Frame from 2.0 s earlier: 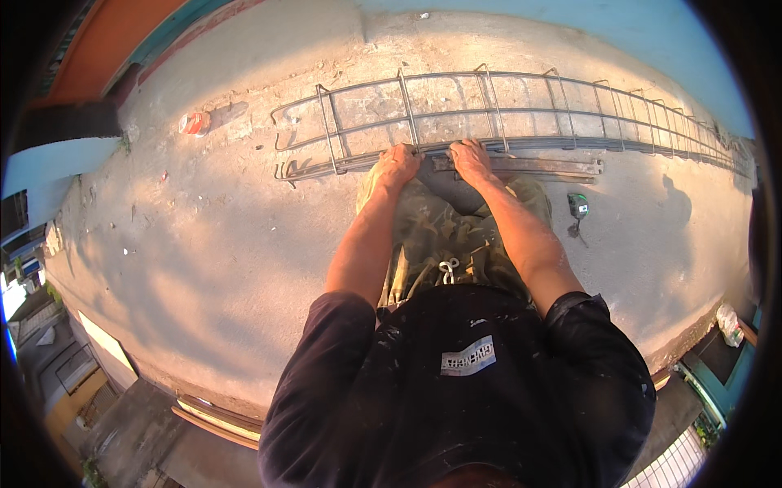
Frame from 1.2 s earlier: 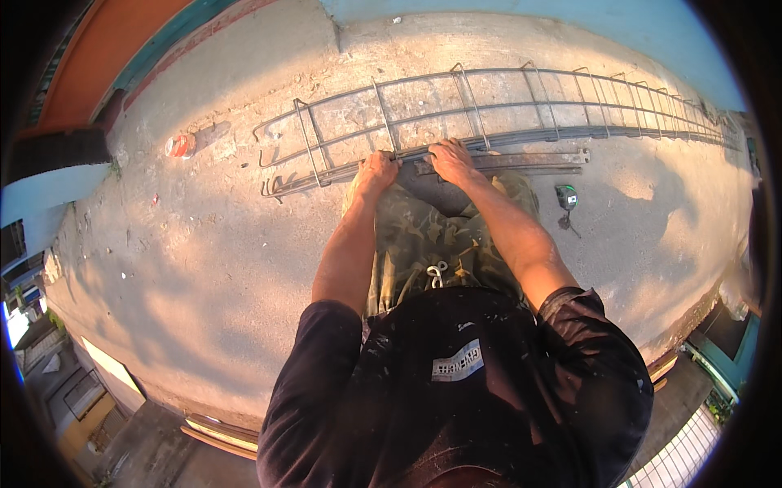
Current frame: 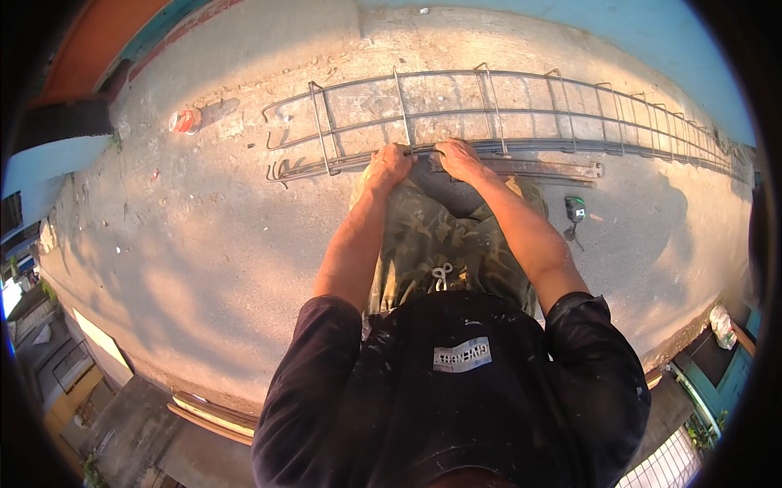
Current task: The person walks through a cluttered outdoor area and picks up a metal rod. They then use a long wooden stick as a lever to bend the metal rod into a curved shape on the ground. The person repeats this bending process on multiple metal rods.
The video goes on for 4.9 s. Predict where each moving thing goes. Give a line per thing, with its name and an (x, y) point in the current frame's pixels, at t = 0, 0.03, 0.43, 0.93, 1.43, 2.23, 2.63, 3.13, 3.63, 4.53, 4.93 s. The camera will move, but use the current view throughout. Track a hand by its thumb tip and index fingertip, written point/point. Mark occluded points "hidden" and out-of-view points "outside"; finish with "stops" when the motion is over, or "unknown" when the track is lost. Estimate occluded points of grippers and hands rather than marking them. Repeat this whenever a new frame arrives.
hooked steel rebar rod: hidden hidden (351, 160) (340, 160) (316, 158) (267, 170) (280, 178) (271, 181) (257, 198) (246, 192) (226, 205)
long flat bending lever stick: (532, 168) (532, 168) (532, 168) (532, 168) (532, 168) (532, 168) (532, 168) (532, 168) (519, 171) (563, 248) (492, 259)
left hand: (415, 158)/(411, 156) (416, 157)/(411, 155) (334, 157)/(322, 149) (397, 146)/(392, 147) (381, 146)/(376, 148) (321, 160)/(321, 156) (308, 169)/(307, 171) (281, 174)/(277, 184) (277, 191)/(275, 198) (271, 185)/(269, 190) (247, 195)/(247, 201)
right hand: (436, 155)/(441, 151) (432, 156)/(438, 152) (421, 147)/(431, 147) (419, 146)/(424, 146) (396, 145)/(397, 144) (345, 158)/(342, 156) (424, 134)/(426, 127) (519, 184)/(523, 174) (503, 188)/(501, 163) (530, 261)/(552, 244) (482, 286)/(480, 262)

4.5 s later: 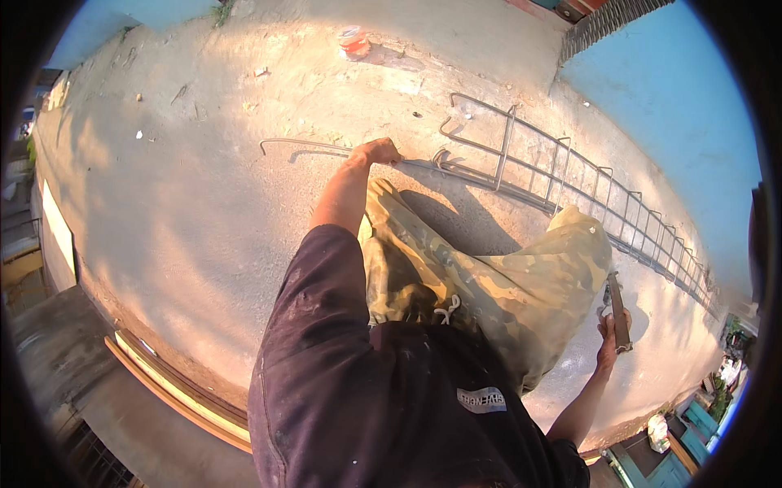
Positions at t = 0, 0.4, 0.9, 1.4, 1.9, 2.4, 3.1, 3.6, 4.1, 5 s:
hooked steel rebar rod: (367, 152) (340, 152) (344, 154) (344, 158) (340, 158) (338, 156) (335, 153) (328, 150) (328, 154) (311, 164)
long flat bending lever stick: (618, 312) (578, 307) (579, 330) (538, 287) (471, 240) (482, 240) (515, 175) (530, 171) (508, 133) (528, 177)
left hand: (398, 161)/(389, 164) (373, 157)/(365, 162) (367, 155)/(358, 162) (371, 162)/(365, 163) (374, 161)/(366, 162) (375, 160)/(367, 161) (377, 158)/(374, 155) (375, 160)/(375, 158) (371, 163)/(374, 159) (362, 141)/(320, 128)
right hand: (609, 313)/(619, 306) (580, 323)/(578, 305) (564, 357)/(569, 350) (551, 382)/(548, 358) (485, 299)/(470, 302) (494, 278)/(473, 284) (506, 208)/(514, 166) (531, 187)/(536, 177) (491, 108)/(502, 100) (527, 198)/(520, 165)

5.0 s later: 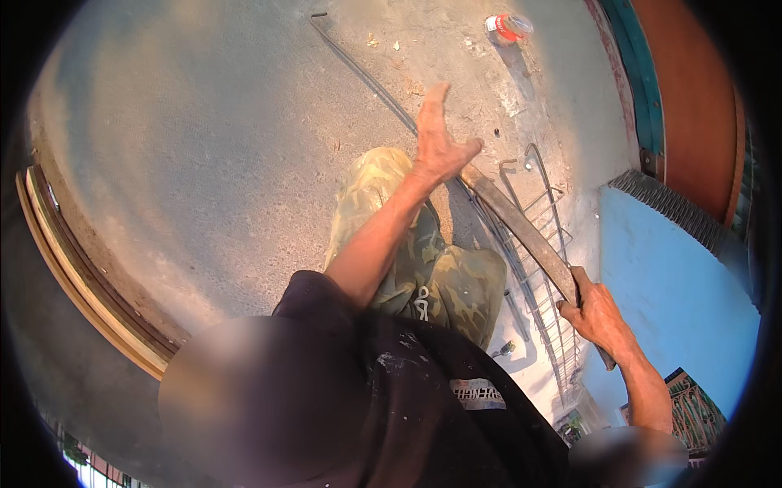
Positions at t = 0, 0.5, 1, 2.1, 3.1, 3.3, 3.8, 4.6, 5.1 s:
hooked steel rebar rod: (401, 113) (388, 102) (386, 103) (411, 106) (411, 106) (411, 106) (410, 93) (425, 107) (402, 89)
long flat bending lever stick: (535, 246) (513, 227) (516, 216) (479, 251) (484, 250) (499, 243) (534, 222) (554, 263) (559, 257)
left hand: (473, 140)/(443, 90) (314, 8)/(314, 23) (318, 6)/(316, 16) (449, 195)/(441, 201) (457, 197)/(446, 200) (460, 189)/(446, 192) (396, 95)/(379, 100) (379, 55)/(405, 83) (337, 26)/(365, 50)
right hand: (569, 307)/(575, 277) (565, 313)/(575, 280) (571, 295)/(582, 268) (529, 307)/(533, 290) (522, 293)/(521, 271) (527, 278)/(529, 256) (562, 252)/(562, 238) (590, 325)/(593, 304) (598, 315)/(598, 295)

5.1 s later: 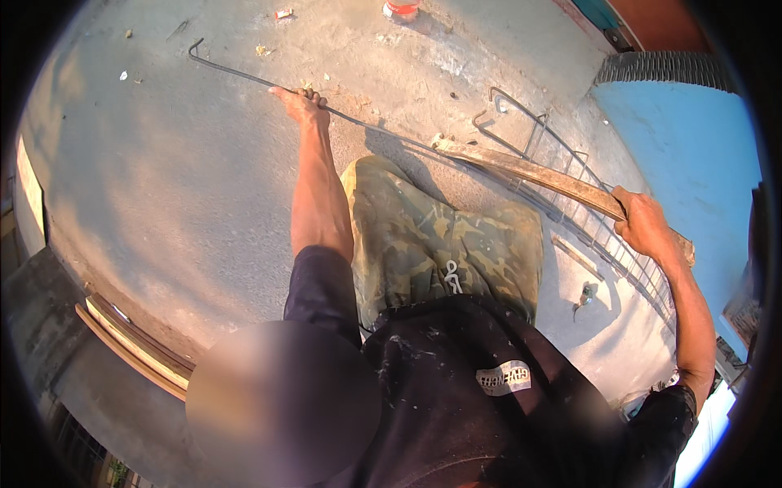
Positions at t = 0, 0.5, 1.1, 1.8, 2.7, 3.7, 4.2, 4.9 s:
hooked steel rebar rod: (336, 112) (338, 112) (339, 111) (336, 109) (338, 110) (339, 109) (369, 117) (369, 117)
long flat bending lever stick: (560, 182) (557, 172) (550, 173) (542, 176) (541, 180) (541, 183) (528, 212) (511, 229)
left hand: (268, 92)/(300, 96) (275, 90)/(306, 95) (273, 93)/(304, 98) (275, 90)/(306, 95) (272, 96)/(300, 103) (295, 93)/(304, 107) (496, 174)/(492, 182) (469, 197)/(467, 205)
right hand: (629, 223)/(620, 201) (623, 200)/(617, 183) (618, 205)/(612, 186) (619, 212)/(616, 193) (614, 219)/(608, 195) (609, 219)/(605, 198) (586, 250)/(585, 234) (554, 256)/(556, 254)

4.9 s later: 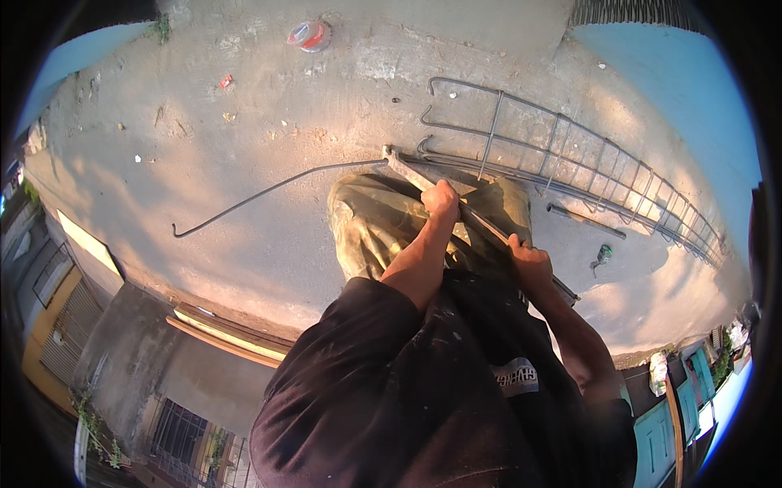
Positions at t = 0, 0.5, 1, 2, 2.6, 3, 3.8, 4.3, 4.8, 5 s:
hooked steel rebar rod: (315, 170) (315, 170) (315, 170) (290, 173) (300, 166) (307, 180) (299, 180) (299, 181) (318, 198) (296, 197)
long flat bending lever stick: (479, 220) (492, 202) (488, 211) (486, 193) (473, 177) (469, 183) (465, 175) (462, 169) (457, 179) (452, 176)
left hand: (442, 188)/(445, 193) (451, 174)/(448, 181) (445, 178)/(443, 183) (244, 137)/(271, 145) (253, 121)/(281, 131) (258, 139)/(282, 148) (245, 141)/(272, 147) (241, 135)/(272, 135) (269, 139)/(286, 155) (234, 153)/(260, 162)
right hand: (516, 249)/(518, 247) (533, 218)/(533, 213) (527, 226)/(526, 219) (552, 227)/(547, 213) (535, 226)/(538, 208) (524, 221)/(526, 206) (527, 207)/(528, 192) (532, 213)/(533, 194) (512, 210)/(515, 193) (513, 216)/(516, 200)

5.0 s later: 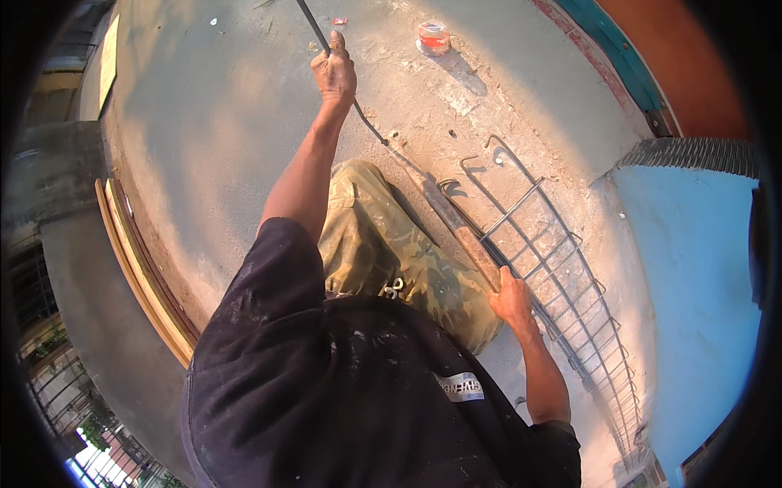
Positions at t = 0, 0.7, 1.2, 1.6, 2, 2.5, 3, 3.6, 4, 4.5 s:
hooked steel rebar rod: (353, 102) (357, 119) (348, 119) (364, 105) (391, 97) (401, 111) (368, 134) (386, 139) (395, 137) (375, 138)
long flat bending lever stick: (459, 229) (452, 221) (443, 225) (474, 285) (465, 301) (462, 288) (489, 316) (469, 322) (448, 340) (472, 394)
left hand: (339, 35)/(343, 65) (362, 44)/(362, 78) (347, 59)/(350, 90) (375, 12)/(393, 45) (414, 18)/(430, 48) (423, 62)/(414, 84) (379, 87)/(373, 104) (371, 93)/(374, 118) (396, 83)/(392, 102) (371, 84)/(370, 105)
right hand: (493, 298)/(504, 284) (497, 291)/(508, 276) (483, 290)/(496, 276) (482, 342)/(490, 326) (465, 374)/(478, 366) (455, 380)/(470, 374) (473, 406)/(486, 401) (454, 410)/(467, 405) (423, 421)/(437, 419) (408, 408)/(413, 413)

